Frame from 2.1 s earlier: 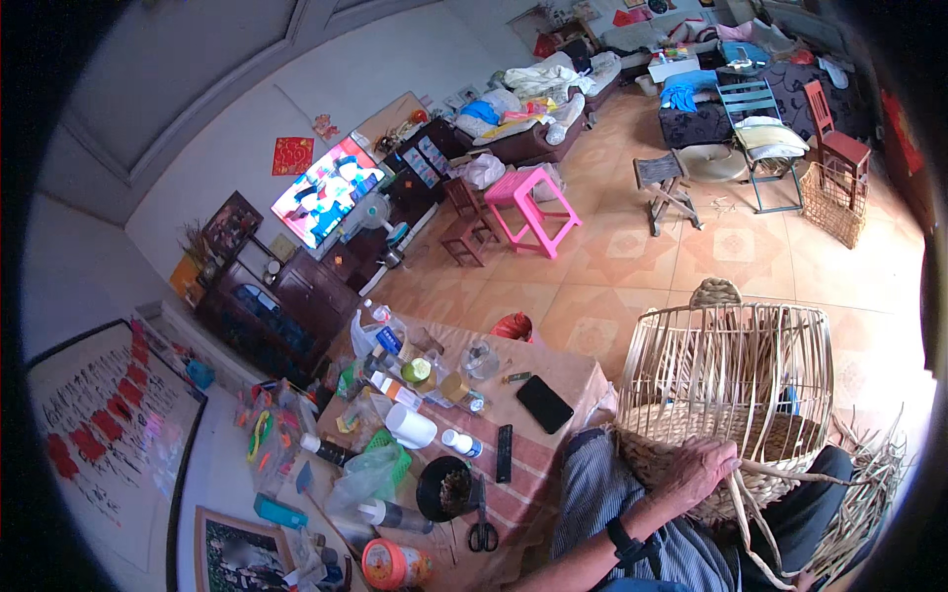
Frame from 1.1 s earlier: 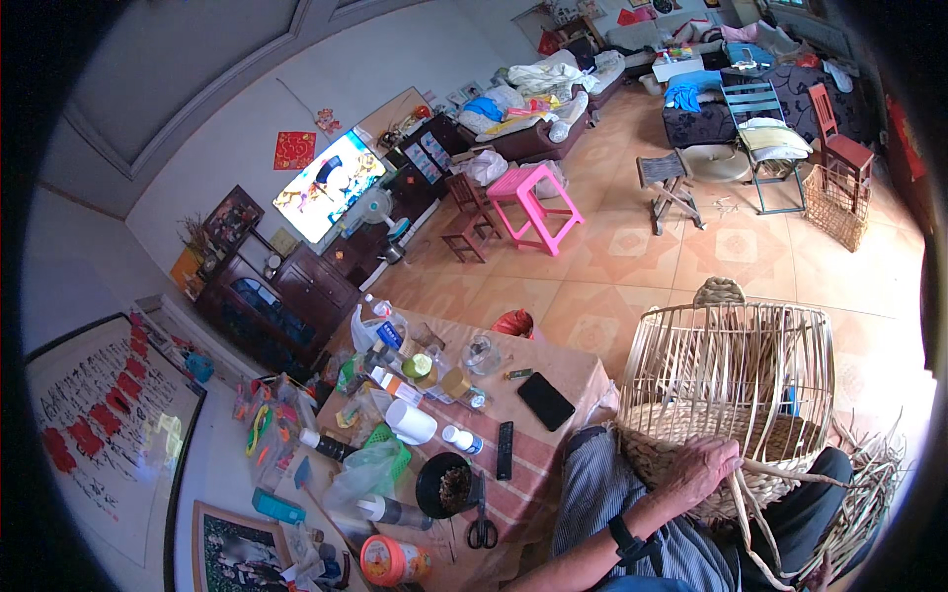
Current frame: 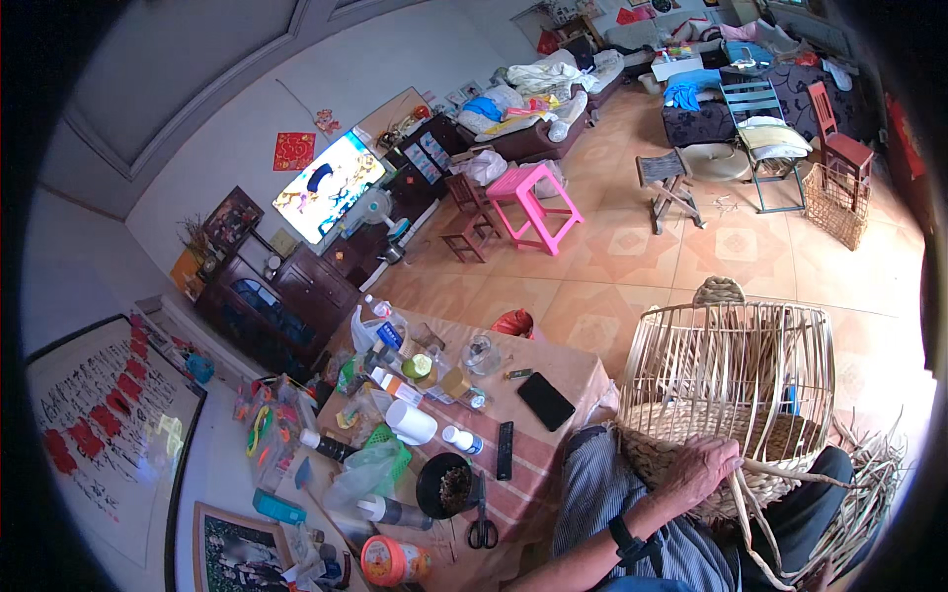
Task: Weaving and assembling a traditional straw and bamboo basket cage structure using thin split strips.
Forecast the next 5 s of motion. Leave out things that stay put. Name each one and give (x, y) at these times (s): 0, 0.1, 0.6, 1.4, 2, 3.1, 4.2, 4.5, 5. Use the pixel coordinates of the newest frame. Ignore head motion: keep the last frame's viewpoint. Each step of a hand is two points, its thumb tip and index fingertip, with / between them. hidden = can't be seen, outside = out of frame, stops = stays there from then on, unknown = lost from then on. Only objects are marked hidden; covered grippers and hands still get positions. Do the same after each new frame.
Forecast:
partly woven straw basket: (726, 401) (726, 401) (726, 400) (726, 401) (727, 400) (727, 403) (729, 401) (729, 399) (743, 393)
left hand: (740, 459)/(726, 458) (740, 459)/(726, 458) (740, 459)/(727, 459) (739, 461)/(725, 460) (740, 458)/(726, 459) (739, 460)/(727, 458) (737, 460)/(724, 460) (738, 462)/(727, 459) (714, 459)/(704, 465)
right hand: (826, 558)/(818, 559) (825, 558)/(817, 559) (820, 556)/(815, 557) (819, 556)/(815, 557) (818, 556)/(815, 556) (816, 550)/(813, 552) (817, 544)/(814, 546) (820, 543)/(818, 545) (829, 529)/(827, 531)

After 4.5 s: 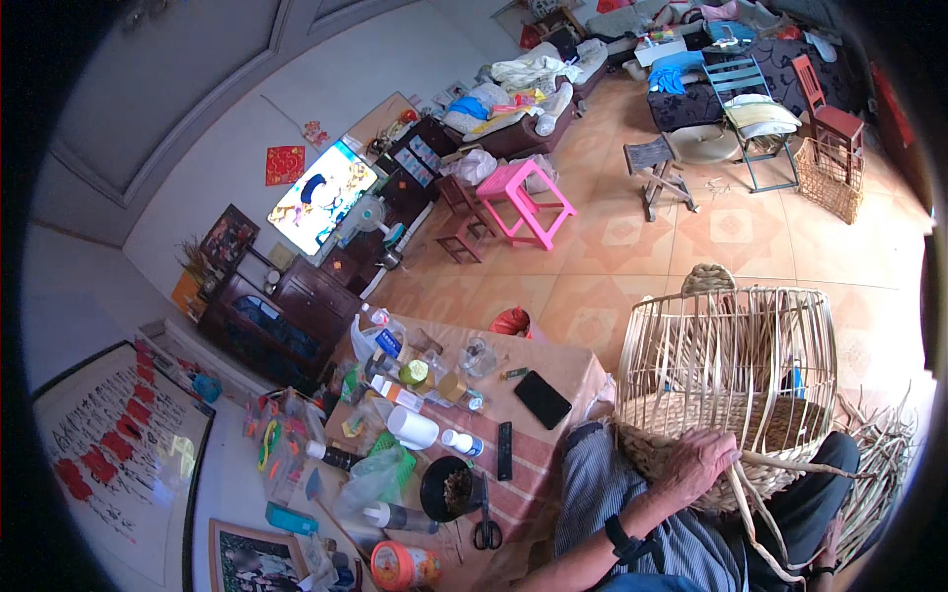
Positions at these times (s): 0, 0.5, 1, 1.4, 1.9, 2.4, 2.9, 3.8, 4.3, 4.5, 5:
partly woven straw basket: (726, 389) (741, 382) (756, 377) (758, 375) (753, 382) (739, 381) (719, 385) stops
long straw strip: hidden hidden hidden (833, 545) (839, 545) (838, 519) (763, 455) (757, 454) (763, 461) (764, 461) (756, 476)
left hand: (738, 453)/(727, 451) (714, 451)/(704, 458) (709, 446)/(695, 449) (709, 444)/(693, 448) (708, 446)/(713, 438) (720, 458)/(732, 440) (740, 443)/(738, 437) (739, 448)/(746, 434) (733, 462)/(744, 447) (736, 455)/(746, 442) (736, 453)/(749, 428)
right hand: (833, 527)/(830, 529) (841, 512)/(839, 514) (781, 566)/(789, 555) (817, 554)/(822, 561) (825, 560)/(843, 542) (836, 519)/(848, 511) (774, 455)/(781, 450) (757, 443)/(766, 445) (769, 466)/(783, 449) (778, 459)/(789, 445) (761, 499)/(776, 500)

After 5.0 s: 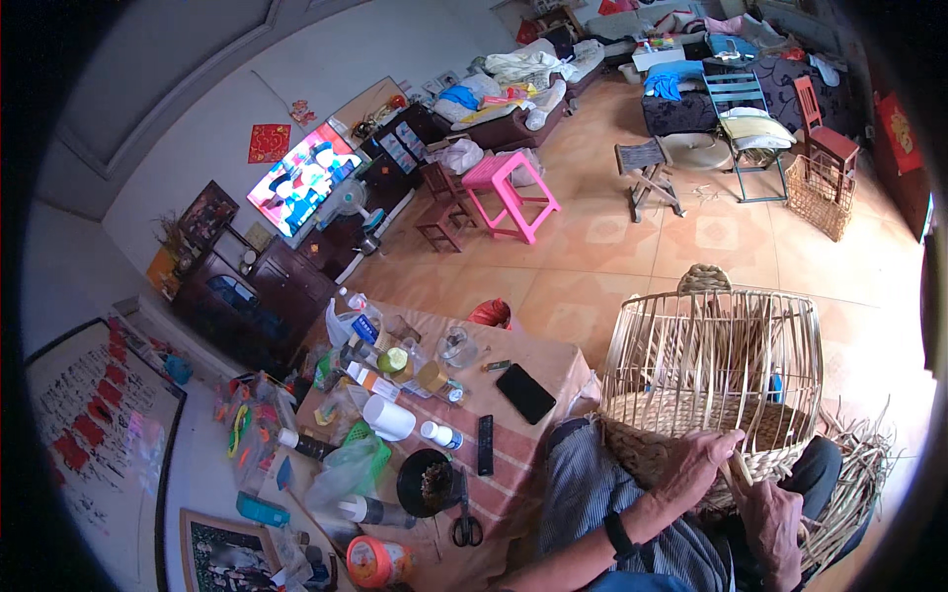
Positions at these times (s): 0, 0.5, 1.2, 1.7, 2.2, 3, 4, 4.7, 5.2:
partly woven straw basket: (711, 391) (712, 391) (717, 389) (735, 382) (721, 386) (710, 392) (710, 391) (711, 392) (719, 385)
long straw strip: (744, 477) (746, 469) (724, 488) (748, 468) (756, 456) (768, 407) (768, 425) (782, 426) (784, 463)
left hand: (724, 453)/(737, 429) (728, 448)/(729, 448) (725, 454)/(732, 444) (709, 462)/(733, 450) (723, 452)/(732, 446) (726, 472)/(721, 463) (730, 471)/(740, 446) (741, 461)/(748, 445) (736, 451)/(747, 448)
right hand: (748, 499)/(763, 500) (780, 469)/(790, 463) (710, 534)/(718, 523) (752, 476)/(729, 473) (746, 470)/(754, 448) (752, 430)/(758, 423) (779, 467)/(787, 460) (804, 445)/(795, 456) (843, 467)/(832, 460)

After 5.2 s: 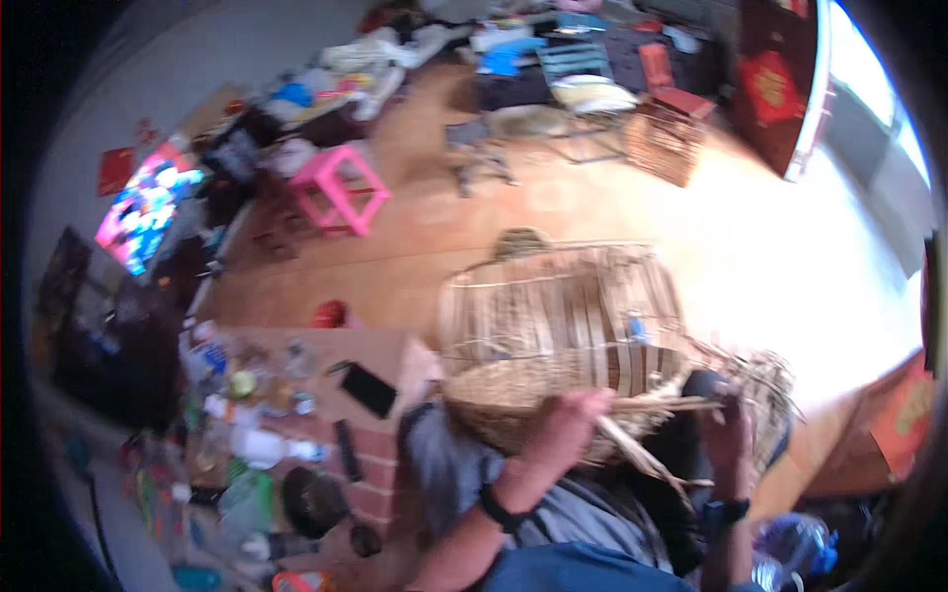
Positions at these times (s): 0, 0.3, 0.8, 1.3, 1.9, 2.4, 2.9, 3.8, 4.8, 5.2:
long straw strip: (659, 404) (672, 408) (658, 403) (652, 366) (612, 390) (633, 409) (634, 416) (597, 437) (604, 450) (604, 450)
left hand: (598, 405)/(609, 399) (585, 414)/(602, 398) (609, 414)/(602, 404) (609, 418)/(605, 387) (613, 424)/(615, 405) (619, 411)/(616, 395) (624, 403)/(616, 399) (574, 403)/(562, 407) (574, 415)/(584, 403) (575, 411)/(582, 400)
right hand: (733, 393)/(719, 389) (645, 472)/(624, 468) (757, 401)/(709, 401) (630, 347)/(626, 345) (623, 369)/(624, 367) (662, 400)/(663, 381) (668, 382)/(664, 379) (633, 365)/(619, 365) (698, 385)/(678, 382) (699, 409)/(688, 401)

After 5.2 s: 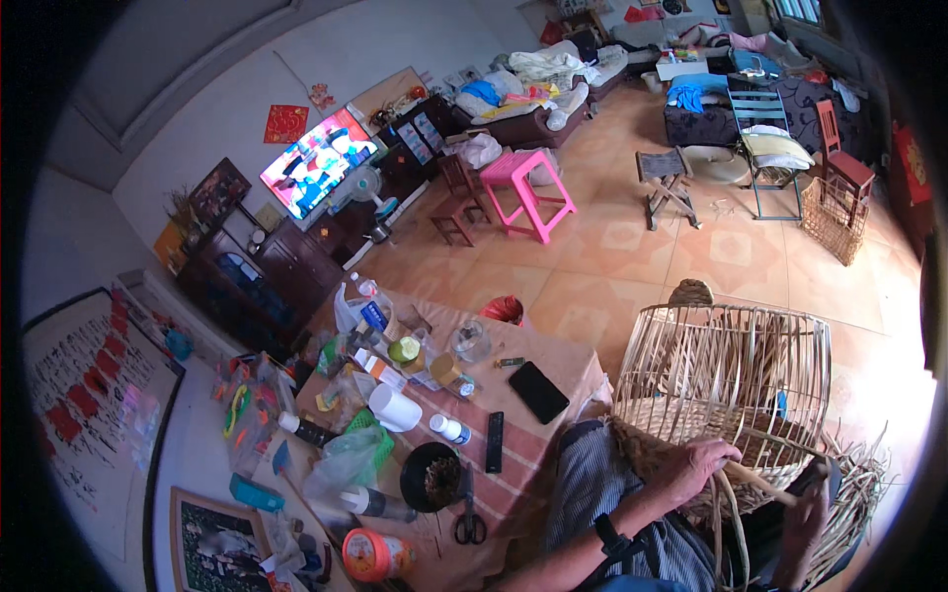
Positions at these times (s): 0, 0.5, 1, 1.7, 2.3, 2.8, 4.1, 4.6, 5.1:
long straw strip: (732, 506) (732, 515) (729, 500) (804, 455) (777, 397) (733, 413) (757, 488) (772, 492) (783, 478)
left hand: (723, 463)/(731, 454) (720, 458)/(732, 448) (711, 471)/(730, 457) (717, 461)/(723, 453) (723, 481)/(729, 445) (714, 473)/(715, 466) (717, 476)/(732, 459) (718, 459)/(749, 446) (732, 478)/(742, 465)
right hand: (814, 491)/(808, 481) (777, 530)/(766, 519) (727, 528)/(720, 535) (733, 477)/(745, 457) (754, 426)/(757, 420) (740, 443)/(745, 425) (752, 500)/(748, 519) (796, 494)/(765, 501) (831, 501)/(813, 512)

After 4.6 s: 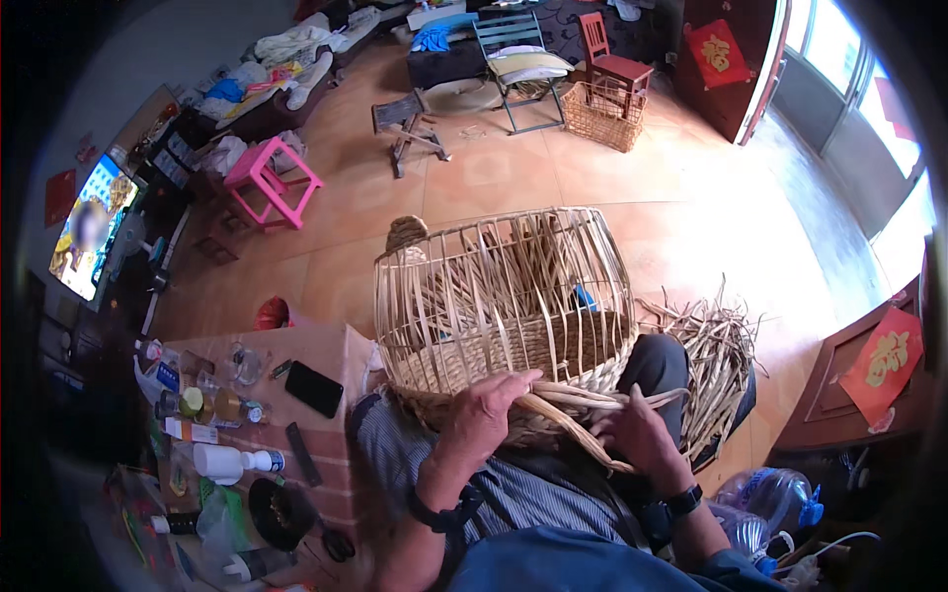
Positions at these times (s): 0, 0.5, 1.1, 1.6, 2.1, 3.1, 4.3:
long straw strip: (600, 398) (597, 387) (579, 335) (592, 252) (487, 331) (549, 348) (535, 359)
left hand: (508, 392)/(539, 366) (541, 401)/(545, 385) (550, 392)/(544, 348) (548, 388)/(548, 374) (547, 393)/(543, 374) (561, 375)/(548, 378) (542, 391)/(556, 377)
right hand: (635, 386)/(601, 405) (675, 396)/(656, 414) (600, 318)/(595, 319) (556, 350)/(563, 346) (563, 352)/(554, 324) (605, 351)/(605, 350) (590, 393)/(579, 415)

